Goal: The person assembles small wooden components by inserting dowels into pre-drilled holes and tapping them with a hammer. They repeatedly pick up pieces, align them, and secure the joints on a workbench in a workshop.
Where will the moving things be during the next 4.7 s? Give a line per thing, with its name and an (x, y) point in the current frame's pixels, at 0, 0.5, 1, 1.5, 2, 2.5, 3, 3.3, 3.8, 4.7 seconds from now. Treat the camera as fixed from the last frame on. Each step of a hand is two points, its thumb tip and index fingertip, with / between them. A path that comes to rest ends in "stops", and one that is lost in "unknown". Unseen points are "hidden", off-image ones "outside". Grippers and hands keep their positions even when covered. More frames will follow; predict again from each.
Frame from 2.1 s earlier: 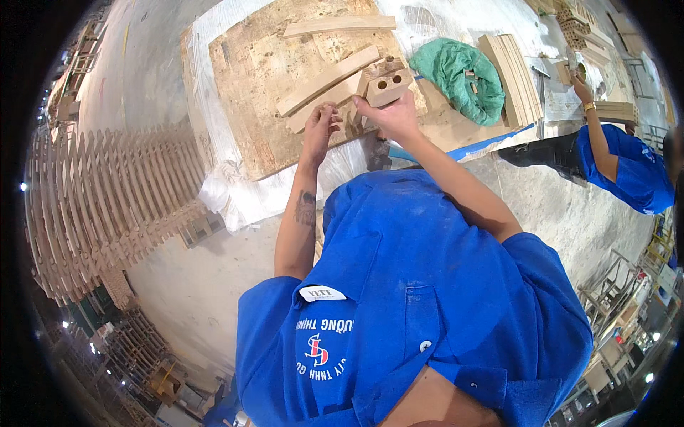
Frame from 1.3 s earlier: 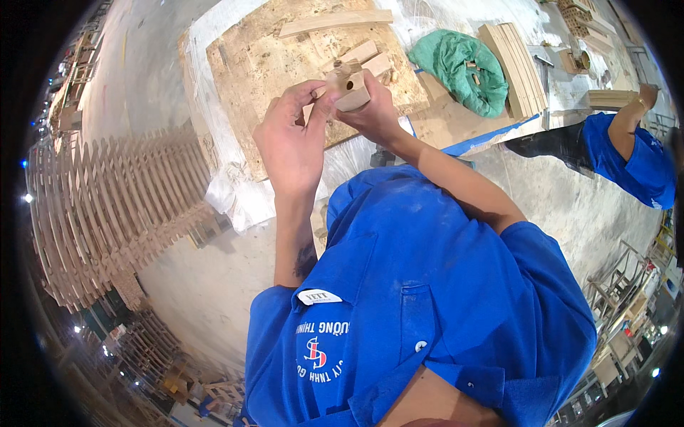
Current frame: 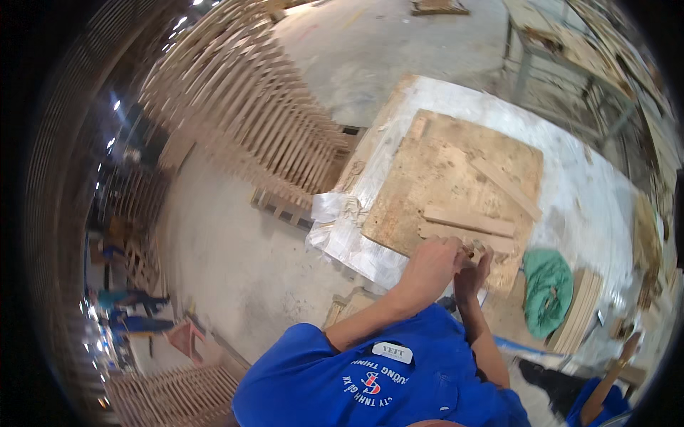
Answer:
pair of drilled wooden rails: (471, 254) (472, 249) (474, 239) (477, 245) (475, 245) (474, 246) (477, 244) (485, 249) (484, 253) (476, 254)
wooden dowel: hidden hidden (400, 240) (477, 244) (484, 247) hidden hidden hidden hidden hidden
left hand: (458, 256)/(452, 255) (454, 256)/(449, 256) (399, 225)/(406, 224) (460, 248)/(462, 235) (478, 248)/(485, 239) (469, 241)/(483, 242) (473, 248)/(488, 244) (480, 247)/(495, 247) (477, 274)/(472, 233) (470, 282)/(490, 243)
right hand: (450, 252)/(473, 242) (454, 252)/(474, 239) (457, 240)/(477, 232) (459, 248)/(483, 237) (457, 251)/(481, 239) (457, 251)/(482, 240) (457, 251)/(483, 240) (462, 251)/(488, 241) (462, 257)/(487, 242) (454, 272)/(471, 229)

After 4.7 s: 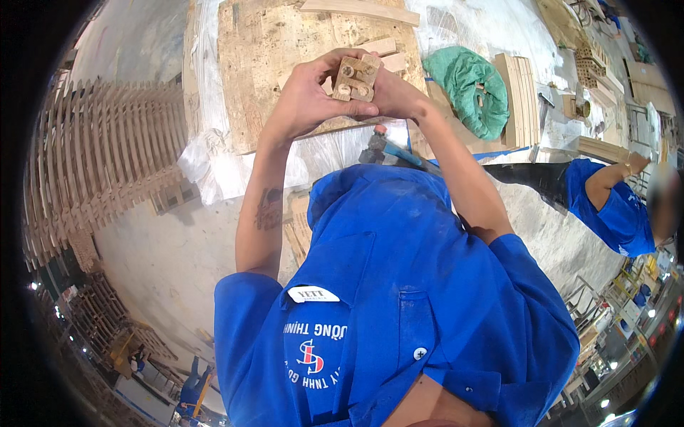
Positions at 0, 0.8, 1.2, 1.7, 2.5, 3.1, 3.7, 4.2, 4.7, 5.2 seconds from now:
pair of drilled wooden rails: (356, 81) (341, 75) (340, 72) (380, 92) (333, 11) (332, 12) (350, 9) (347, 48) (350, 79) (347, 66)
left hand: (369, 114)/(363, 59) (364, 106)/(343, 51) (364, 102)/(357, 50) (398, 129)/(434, 104) (366, 35)/outside (362, 20)/outside (356, 118)/(382, 106) (375, 83)/(336, 21) (376, 92)/(366, 57) (376, 84)/(368, 56)
right hand: (346, 116)/(333, 61) (340, 110)/(336, 66) (334, 112)/(333, 70) (379, 49)/(360, 59) (321, 60)/(328, 27) (321, 67)/(337, 24) (325, 31)/(326, 15) (340, 70)/(336, 49) (344, 118)/(353, 70) (413, 169)/(413, 152)

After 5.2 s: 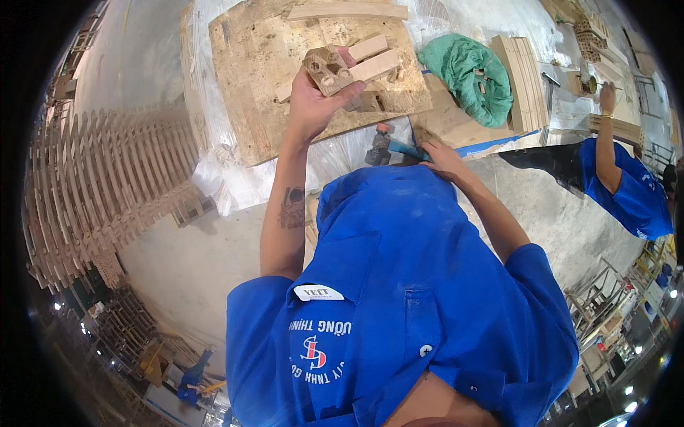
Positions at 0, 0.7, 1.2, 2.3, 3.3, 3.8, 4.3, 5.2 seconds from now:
pair of drilled wooden rails: (331, 74) (333, 68) (342, 71) (355, 72) (356, 74) (354, 78) (353, 74) (255, 89)
blue-handled mallet: (400, 147) (443, 94) (427, 88) (471, 177) (376, 114) (365, 116) (392, 163) (430, 150)
left hand: (363, 87)/(350, 61) (366, 71)/(339, 47) (372, 72)/(341, 52) (386, 81)/(356, 55) (390, 81)/(360, 54) (387, 84)/(355, 57) (384, 83)/(356, 56) (184, 125)/(194, 110)
right hand: (422, 163)/(420, 146) (447, 123)/(453, 113) (437, 116)/(441, 110) (438, 159)/(449, 134) (431, 142)/(435, 127) (440, 131)/(447, 120) (433, 155)/(434, 125) (424, 156)/(429, 146)

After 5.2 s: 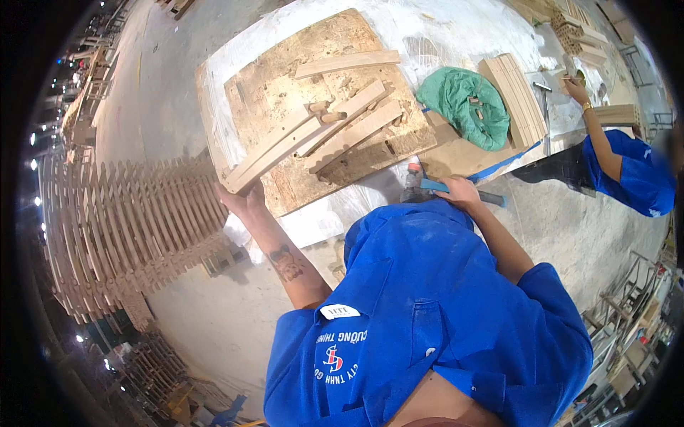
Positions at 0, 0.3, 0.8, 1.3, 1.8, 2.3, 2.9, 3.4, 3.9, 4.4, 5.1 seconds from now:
pair of drilled wooden rails: (276, 147) (279, 157) (307, 170) (316, 147) (379, 135) (366, 143) (358, 145) (353, 144) (357, 144) (364, 144) (367, 141)
left hand: (215, 181)/(223, 168) (215, 184)/(225, 171) (221, 170)/(236, 166) (342, 146)/(315, 124) (336, 170)/(318, 161) (318, 174)/(307, 170) (348, 148)/(346, 135) (342, 158)/(356, 138) (343, 152)/(353, 137) (350, 153)/(363, 135) (394, 167)/(365, 120)
right hand: (436, 191)/(439, 181) (425, 179)/(424, 170) (393, 148)/(379, 139) (371, 185)/(362, 129) (363, 159)/(367, 133) (352, 159)/(355, 130) (345, 163)/(351, 134) (345, 168)/(351, 127) (350, 164)/(356, 128) (353, 162)/(359, 130) (357, 164)/(356, 124)

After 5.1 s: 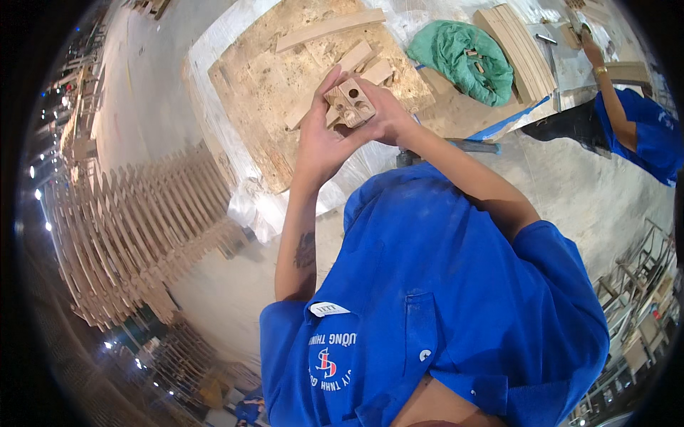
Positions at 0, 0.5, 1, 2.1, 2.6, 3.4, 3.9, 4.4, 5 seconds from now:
pair of drilled wooden rails: (349, 105) (333, 123) (347, 124) (343, 115) (348, 110) (341, 103) (334, 102) (319, 105) (329, 109)
blue-handled mallet: (445, 146) (445, 146) (445, 146) (445, 146) (445, 146) (445, 146) (445, 146) (445, 146) (417, 127)
wooden dowel: hidden hidden (386, 93) (333, 102) (334, 98) (327, 91) (325, 92) hidden hidden
left hand: (380, 129)/(344, 82) (359, 130)/(325, 100) (371, 132)/(341, 102) (367, 123)/(334, 92) (372, 115)/(339, 86) (365, 111)/(328, 82) (358, 110)/(332, 84) (346, 109)/(316, 84) (357, 114)/(323, 85)
right hand: (342, 130)/(338, 88) (373, 110)/(373, 78) (383, 101)/(385, 87) (361, 107)/(345, 95) (362, 105)/(343, 88) (345, 95)/(347, 83) (336, 96)/(329, 77) (436, 152)/(430, 136) (432, 142)/(436, 130)

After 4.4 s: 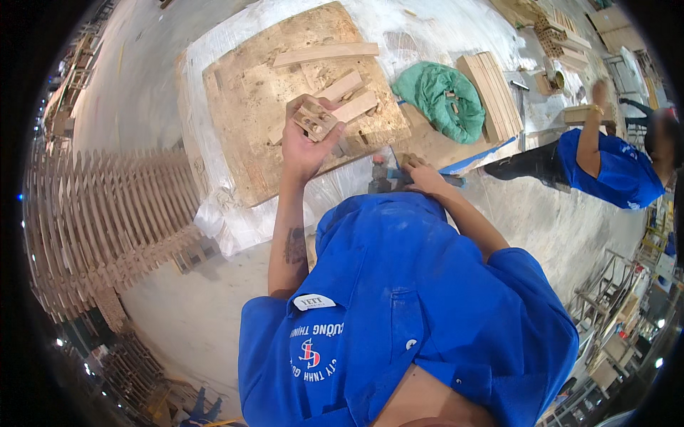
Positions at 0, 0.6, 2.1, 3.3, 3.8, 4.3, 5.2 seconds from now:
pair of drilled wooden rails: (316, 120) (325, 125) (324, 115) (335, 123) (332, 123) (325, 127) (319, 120)
blue-handled mallet: (400, 175) (395, 155) (404, 168) (423, 171) stops
left hand: (339, 127)/(318, 99) (350, 133)/(324, 101) (349, 128)/(329, 100) (329, 121)/(336, 109) (311, 117)/(312, 105) (306, 137)/(316, 117) (322, 118)/(326, 92)
right hand: (406, 182)/(402, 167) (408, 170)/(411, 159) (411, 177)/(415, 165) (322, 139)/(326, 108) (318, 143)/(324, 106) (316, 145)/(315, 109) (314, 138)/(314, 106)

